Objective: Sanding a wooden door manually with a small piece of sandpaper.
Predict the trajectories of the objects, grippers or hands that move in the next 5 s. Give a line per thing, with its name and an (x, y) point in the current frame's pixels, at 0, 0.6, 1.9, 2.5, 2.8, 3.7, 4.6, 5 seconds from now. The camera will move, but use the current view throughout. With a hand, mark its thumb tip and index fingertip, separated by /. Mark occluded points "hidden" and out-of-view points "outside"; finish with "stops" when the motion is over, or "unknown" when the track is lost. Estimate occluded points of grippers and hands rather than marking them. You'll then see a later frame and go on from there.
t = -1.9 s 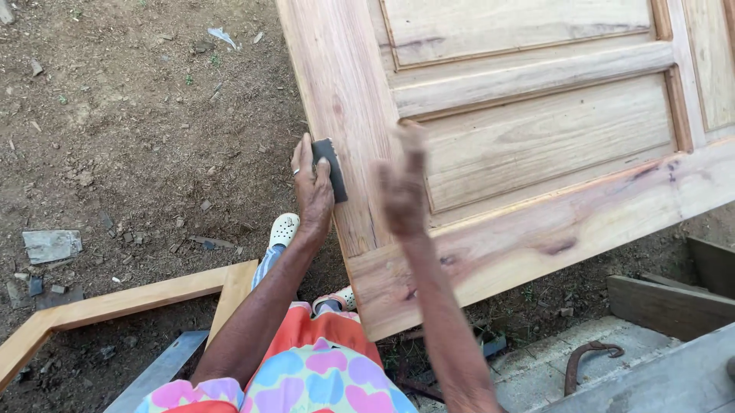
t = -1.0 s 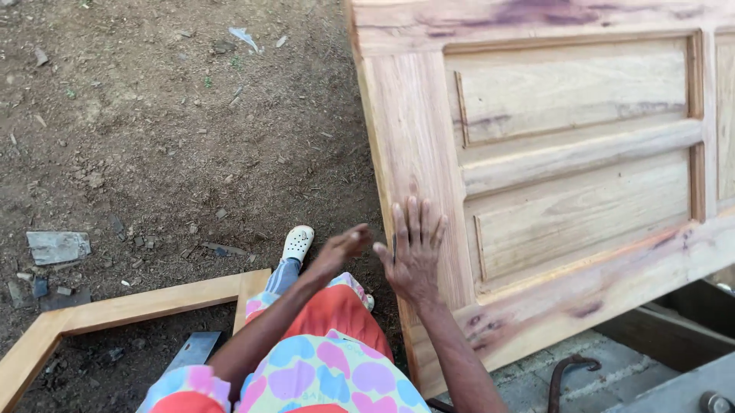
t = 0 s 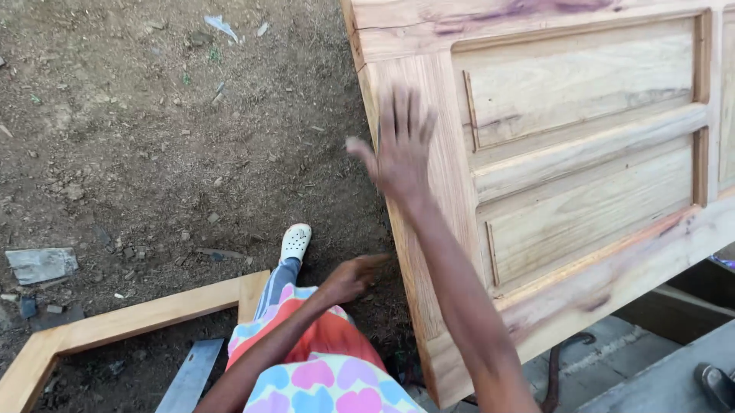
small dark piece of sandpaper: hidden hidden (378, 61) hidden hidden hidden hidden (415, 236)
left hand: (364, 282)/(383, 261) (262, 323)/(259, 314) (240, 299)/(237, 292) (356, 267)/(384, 271) (370, 270)/(410, 285) (362, 276)/(388, 281) (302, 302)/(298, 301) (291, 290)/(288, 290)
right hand: (348, 145)/(390, 91) (389, 303)/(426, 267) (337, 61)/(406, 7) (381, 309)/(415, 263) (372, 260)/(412, 219) (337, 152)/(384, 78) (388, 301)/(424, 269) (373, 236)/(413, 197)

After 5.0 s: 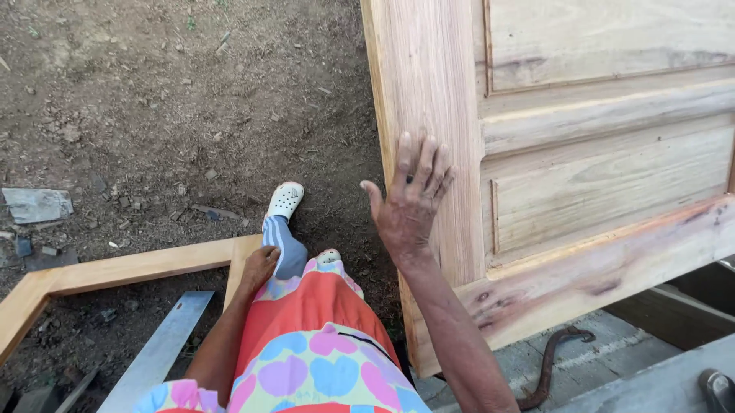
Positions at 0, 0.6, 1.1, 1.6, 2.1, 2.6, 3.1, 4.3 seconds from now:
small dark piece of sandpaper: (410, 182) (389, 42) (395, 82) (400, 122) (406, 163) (396, 34) hidden hidden
left hand: (279, 248)/(278, 249) (246, 251)/(245, 251) (241, 241)/(237, 238) (296, 238)/(294, 234) (274, 248)/(270, 245) (254, 240)/(251, 237) (234, 211)/(230, 208) (450, 144)/(471, 90)
right hand: (363, 181)/(410, 135) (346, 51)/outside (334, 46)/outside (379, 287)/(414, 255) (365, 168)/(400, 119) (344, 51)/outside outside (399, 294)/(449, 271)

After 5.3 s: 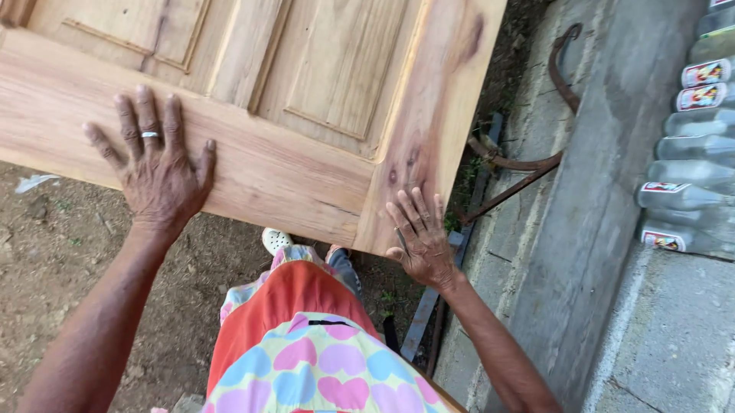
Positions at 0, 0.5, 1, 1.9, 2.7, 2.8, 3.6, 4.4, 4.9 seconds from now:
small dark piece of sandpaper: (410, 237) (312, 213) (353, 227) (419, 250) (441, 262) (433, 266) (430, 352) (443, 287) (433, 234)
left hand: (211, 145)/(165, 94) (210, 148)/(166, 97) (210, 148)/(168, 98) (205, 146)/(164, 99) (229, 166)/(204, 109) (255, 182)/(244, 123) (405, 177)/(427, 124) (394, 258)/(424, 234) (426, 210)/(444, 167)
right hand: (383, 254)/(387, 203) (277, 235)/(300, 176) (345, 248)/(366, 193) (403, 235)/(433, 230) (451, 250)/(444, 233) (447, 256)/(439, 238) (453, 355)/(451, 331) (472, 271)/(462, 261) (439, 234)/(433, 226)

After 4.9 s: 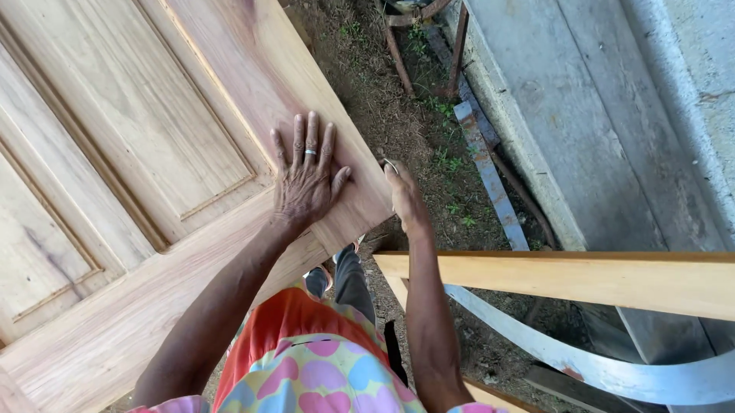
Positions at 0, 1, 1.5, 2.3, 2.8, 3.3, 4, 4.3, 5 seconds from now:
small dark piece of sandpaper: (390, 170) (387, 192) (385, 192) (400, 190) (395, 195) (397, 186) (388, 187) (388, 186) (391, 195)
right hand: (391, 168)/(386, 162) (400, 185)/(383, 183) (398, 181)/(380, 183) (412, 186)/(391, 182) (415, 189)/(398, 184) (413, 174)/(392, 175) (401, 172)/(378, 176) (405, 173)/(382, 179) (407, 184)/(385, 185)

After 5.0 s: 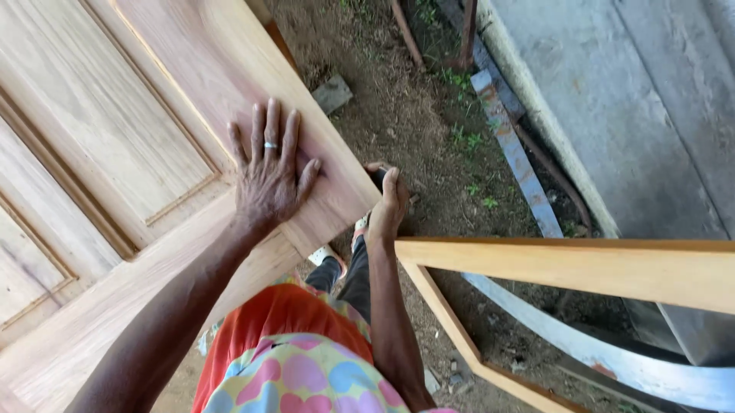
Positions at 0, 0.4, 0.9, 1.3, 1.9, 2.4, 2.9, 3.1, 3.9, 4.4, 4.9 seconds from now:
small dark piece of sandpaper: (378, 179) (380, 177) (404, 201) (416, 213) (429, 210) (411, 145) (352, 131) (299, 70) (360, 142) (336, 106) (330, 105)
left hand: (318, 159)/(289, 108) (318, 161)/(290, 109) (324, 155)/(309, 103) (382, 185)/(368, 177) (383, 224)/(386, 209) (360, 256)/(376, 233) (302, 136)/(252, 90) stops
right hand: (395, 167)/(372, 168) (397, 165)/(375, 164) (375, 180)/(358, 182) (431, 194)/(413, 194) (444, 188)/(427, 186) (429, 117)/(397, 112) (361, 140)/(341, 105) (317, 85)/(301, 63) (376, 135)/(340, 112) (361, 110)/(328, 94) (347, 119)/(324, 90)

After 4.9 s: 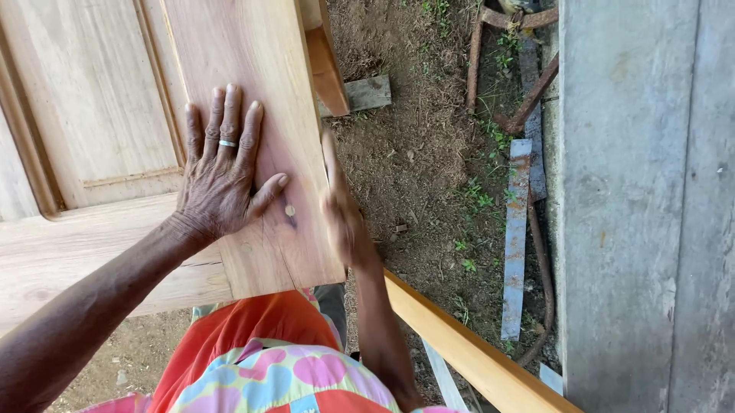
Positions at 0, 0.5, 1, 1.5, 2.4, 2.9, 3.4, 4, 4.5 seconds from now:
small dark piece of sandpaper: (326, 170) (331, 189) (331, 216) (340, 231) (347, 245) (350, 251) (350, 247) (348, 251) hidden
left hand: (287, 176)/(252, 102) (289, 174)/(254, 100) (289, 176)/(252, 102) (288, 177)/(254, 104) (289, 177)/(254, 105) (287, 177)/(252, 104) (289, 173)/(253, 101) (288, 174)/(258, 104) (243, 262)/(256, 201)
right hand: (333, 202)/(332, 142) (326, 192)/(336, 141) (312, 217)/(339, 171) (338, 237)/(339, 187) (351, 199)/(315, 179) (353, 218)/(326, 213) (362, 215)/(326, 209) (370, 254)/(350, 214) (311, 305)/(359, 271)

